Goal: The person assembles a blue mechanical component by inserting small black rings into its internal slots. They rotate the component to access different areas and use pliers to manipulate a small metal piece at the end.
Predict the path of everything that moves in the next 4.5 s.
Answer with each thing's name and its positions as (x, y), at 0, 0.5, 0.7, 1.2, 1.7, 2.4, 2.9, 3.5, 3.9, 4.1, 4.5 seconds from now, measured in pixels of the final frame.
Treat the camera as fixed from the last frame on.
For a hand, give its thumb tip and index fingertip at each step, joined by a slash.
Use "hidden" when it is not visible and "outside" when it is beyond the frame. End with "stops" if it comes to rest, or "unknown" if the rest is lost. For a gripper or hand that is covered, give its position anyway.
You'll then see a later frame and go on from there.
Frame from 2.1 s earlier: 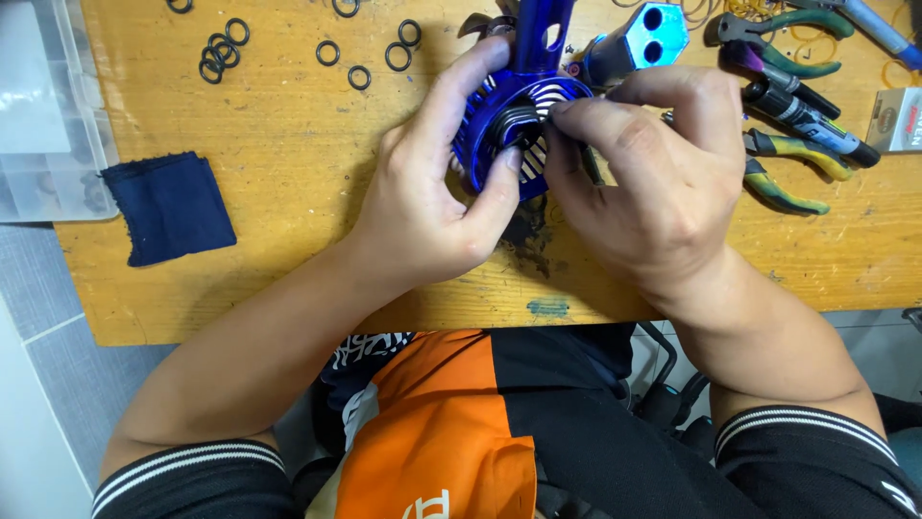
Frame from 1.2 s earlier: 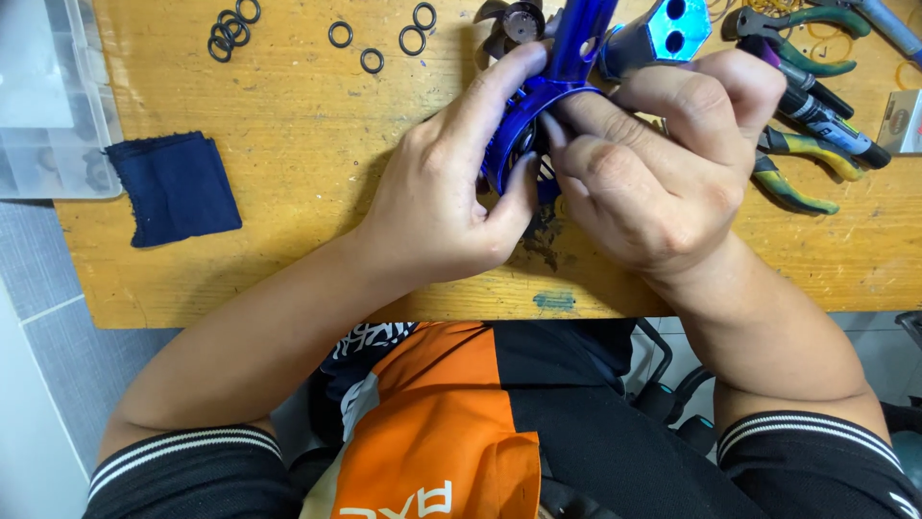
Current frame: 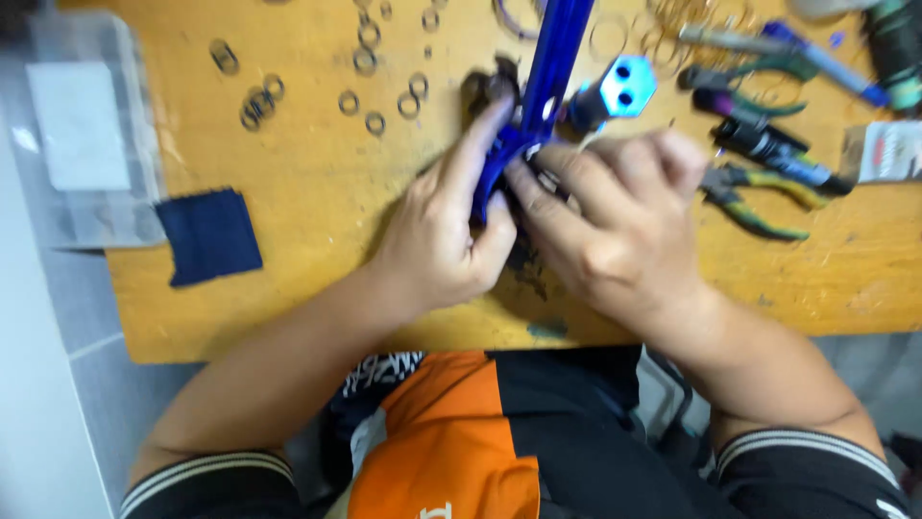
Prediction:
blue handheld fan housing: (516, 151) (518, 159) (514, 163) (526, 167) (465, 200) (510, 213) (528, 219) (534, 216) (537, 218) (541, 212) (544, 208)
left hand: (498, 197)/(504, 101) (500, 204)/(511, 107) (505, 212)/(509, 107) (537, 248)/(530, 101) (369, 131)/(513, 133) (444, 176)/(562, 139) (473, 231)/(554, 162) (488, 227)/(553, 159) (493, 226)/(557, 165) (486, 215)/(552, 162) (501, 182)/(551, 175)
right hand: (517, 188)/(515, 161) (526, 175)/(519, 174) (529, 178)/(522, 170) (518, 206)/(542, 161) (547, 252)/(578, 215) (521, 243)/(539, 197) (521, 234)/(537, 197) (514, 238)/(529, 198) (508, 239)/(535, 219) (520, 239)/(538, 178) (532, 225)/(539, 203)

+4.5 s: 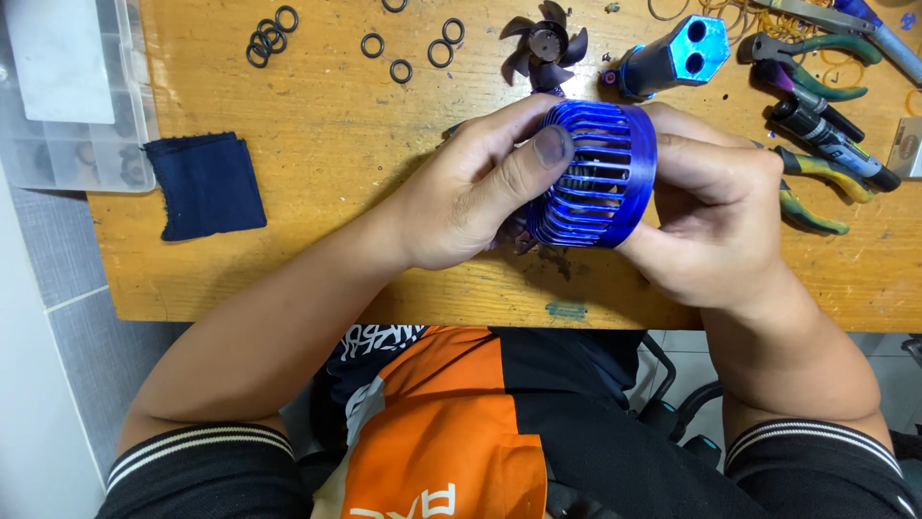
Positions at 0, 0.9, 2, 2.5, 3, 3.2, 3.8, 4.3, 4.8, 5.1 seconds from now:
blue handheld fan housing: (595, 176) (587, 172) (587, 171) (586, 165) (584, 174) (588, 178) (595, 177) (570, 174) (555, 181) (544, 186)
left hand: (560, 141)/(604, 139) (552, 122)/(581, 181) (551, 113)/(584, 178) (548, 118)/(607, 134) (550, 138)/(616, 134) (555, 148)/(615, 136) (554, 134)/(626, 145) (528, 110)/(582, 194) (523, 110)/(561, 217) (522, 113)/(571, 193)
right hand: (576, 195)/(585, 171) (566, 186)/(589, 144) (563, 184)/(580, 153) (573, 180)/(587, 149) (566, 207)/(576, 157) (567, 215)/(574, 171) (578, 207)/(589, 160) (577, 192)/(586, 151) (557, 200)/(565, 157) (553, 208)/(564, 163)

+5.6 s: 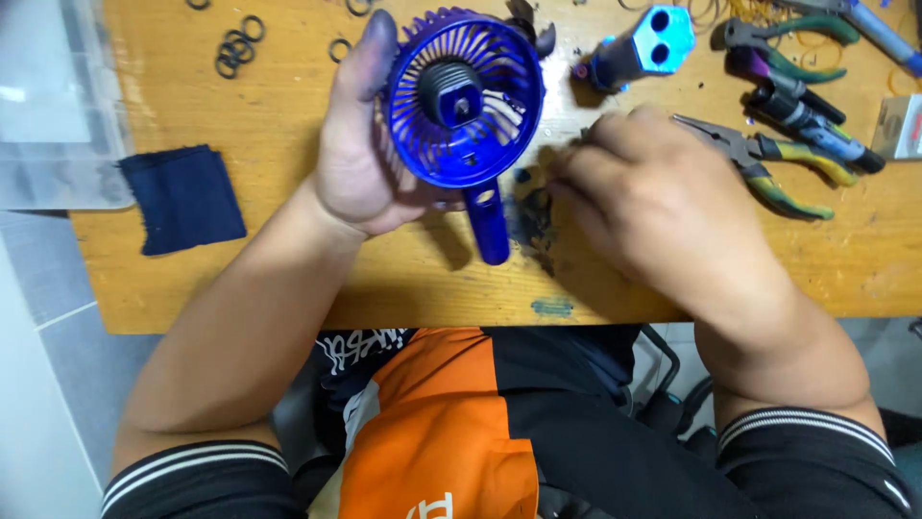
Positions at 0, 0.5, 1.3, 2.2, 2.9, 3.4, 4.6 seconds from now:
blue handheld fan housing: (461, 107) (476, 70) (529, 128) (529, 131) (526, 131) (535, 129) (527, 140)
small black rubber ring: hidden (550, 183) (543, 139) (533, 141) (539, 144) (546, 143) (534, 146)
left hand: (383, 26)/(522, 47) outside (538, 168)/(530, 37) (522, 163)/(523, 44) (523, 157)/(512, 44) (529, 165)/(522, 54) (518, 177)/(523, 61)
right hand: (555, 181)/(562, 159) (561, 182)/(585, 167) (559, 141)/(594, 105) (547, 137)/(572, 139) (562, 134)/(591, 142) (578, 121)/(594, 139) (570, 133)/(562, 138)

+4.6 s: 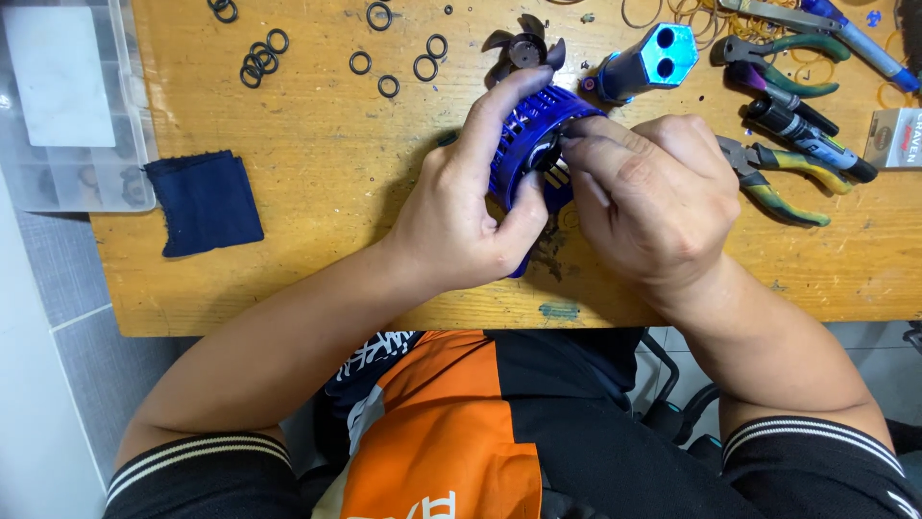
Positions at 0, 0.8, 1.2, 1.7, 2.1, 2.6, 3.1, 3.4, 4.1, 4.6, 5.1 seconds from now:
blue handheld fan housing: (540, 147) (541, 156) (538, 156) (538, 162) (537, 161) (542, 163) (542, 167) (541, 162) (541, 163) (539, 170) (545, 166)
left hand: (531, 182)/(538, 72) (533, 180)/(549, 78) (537, 193)/(561, 91) (539, 196)/(561, 93) (538, 195)/(563, 90) (538, 192)/(563, 90) (534, 188)/(558, 85) (533, 179)/(554, 77) (542, 183)/(552, 90) (535, 185)/(556, 97) (534, 187)/(562, 94)
right hand: (583, 140)/(574, 145) (570, 147)/(570, 133) (579, 135)/(581, 143) (568, 142)/(580, 145) (565, 158)/(589, 153) (577, 152)/(590, 150) (585, 140)/(565, 146) (552, 175)/(567, 145) (550, 162)/(575, 153) (541, 185)/(573, 154) (556, 182)/(576, 151)

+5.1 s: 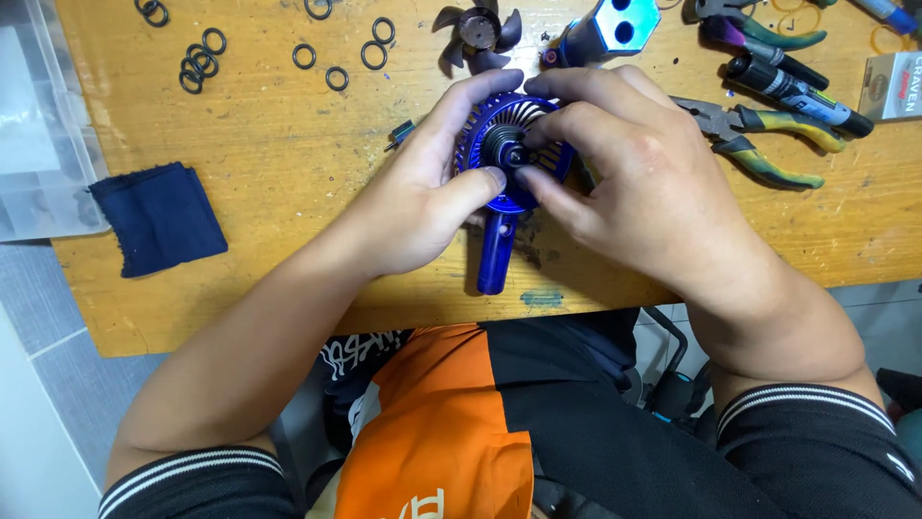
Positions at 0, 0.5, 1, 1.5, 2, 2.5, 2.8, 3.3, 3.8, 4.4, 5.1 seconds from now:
blue handheld fan housing: (509, 153) (497, 158) (492, 161) (507, 160) (508, 165) (500, 169) (498, 166) (500, 161) (501, 173) (511, 171) (502, 173)
small black rubber ring: hidden (547, 129) (528, 135) hidden hidden hidden hidden hidden (547, 109) (539, 116) (525, 159)
left hand: (498, 177)/(520, 74) (500, 185)/(490, 80) (486, 186)/(490, 137) (468, 142)/(474, 137) (457, 145)/(474, 154) (469, 149)/(479, 154) (464, 159)/(477, 145) (466, 143)/(474, 149) (497, 190)/(462, 157) (495, 192)/(472, 173) (496, 192)/(465, 169)
right hand: (522, 170)/(538, 135) (546, 139)/(568, 122) (557, 144)/(526, 131) (544, 142)/(516, 127) (547, 142)/(533, 129) (543, 174)/(529, 148) (541, 171)/(527, 144) (542, 180)/(526, 151) (568, 104)/(580, 98) (560, 108)/(566, 108) (546, 149)/(545, 129)

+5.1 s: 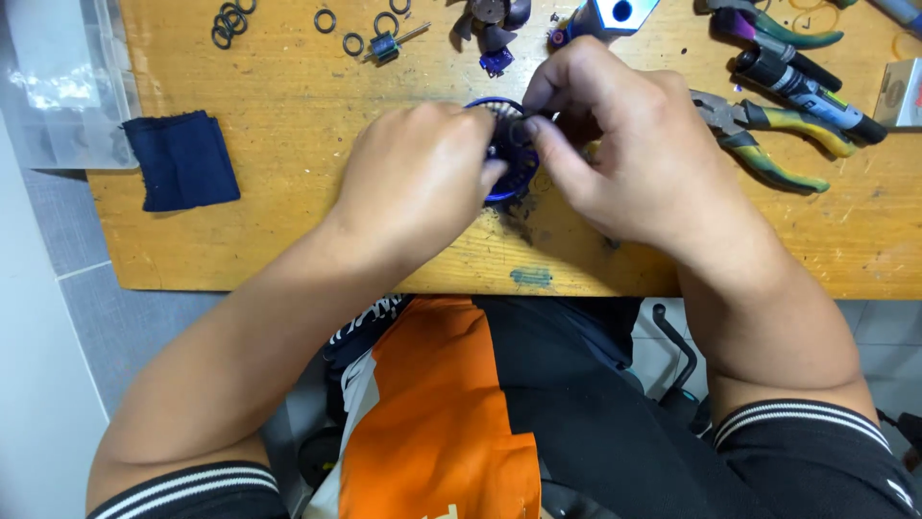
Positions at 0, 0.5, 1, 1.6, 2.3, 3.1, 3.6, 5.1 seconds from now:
blue handheld fan housing: (504, 150) (486, 134) stops
yellow-handled needle-nose pliers: (745, 128) (745, 128) (745, 128) (745, 128) (745, 116) (820, 103) (747, 161) (595, 270)
small black rubber ring: (520, 131) (504, 149) (492, 135) (490, 148) (469, 99) (437, 156) (639, 223) (525, 207)
left hand: (497, 168)/(470, 143) (462, 144)/(450, 119) (478, 138)/(475, 147) (480, 153)/(474, 156) (457, 110)/(447, 118) (428, 173)/(425, 167) (625, 231)/(614, 231) (517, 232)/(514, 224)
right hand: (542, 123)/(541, 103) (510, 140)/(517, 104) (510, 141)/(507, 131) (509, 158)/(507, 146) (732, 165)/(777, 127) (825, 147)/(835, 164) (752, 196)/(777, 193) (623, 294)/(606, 307)

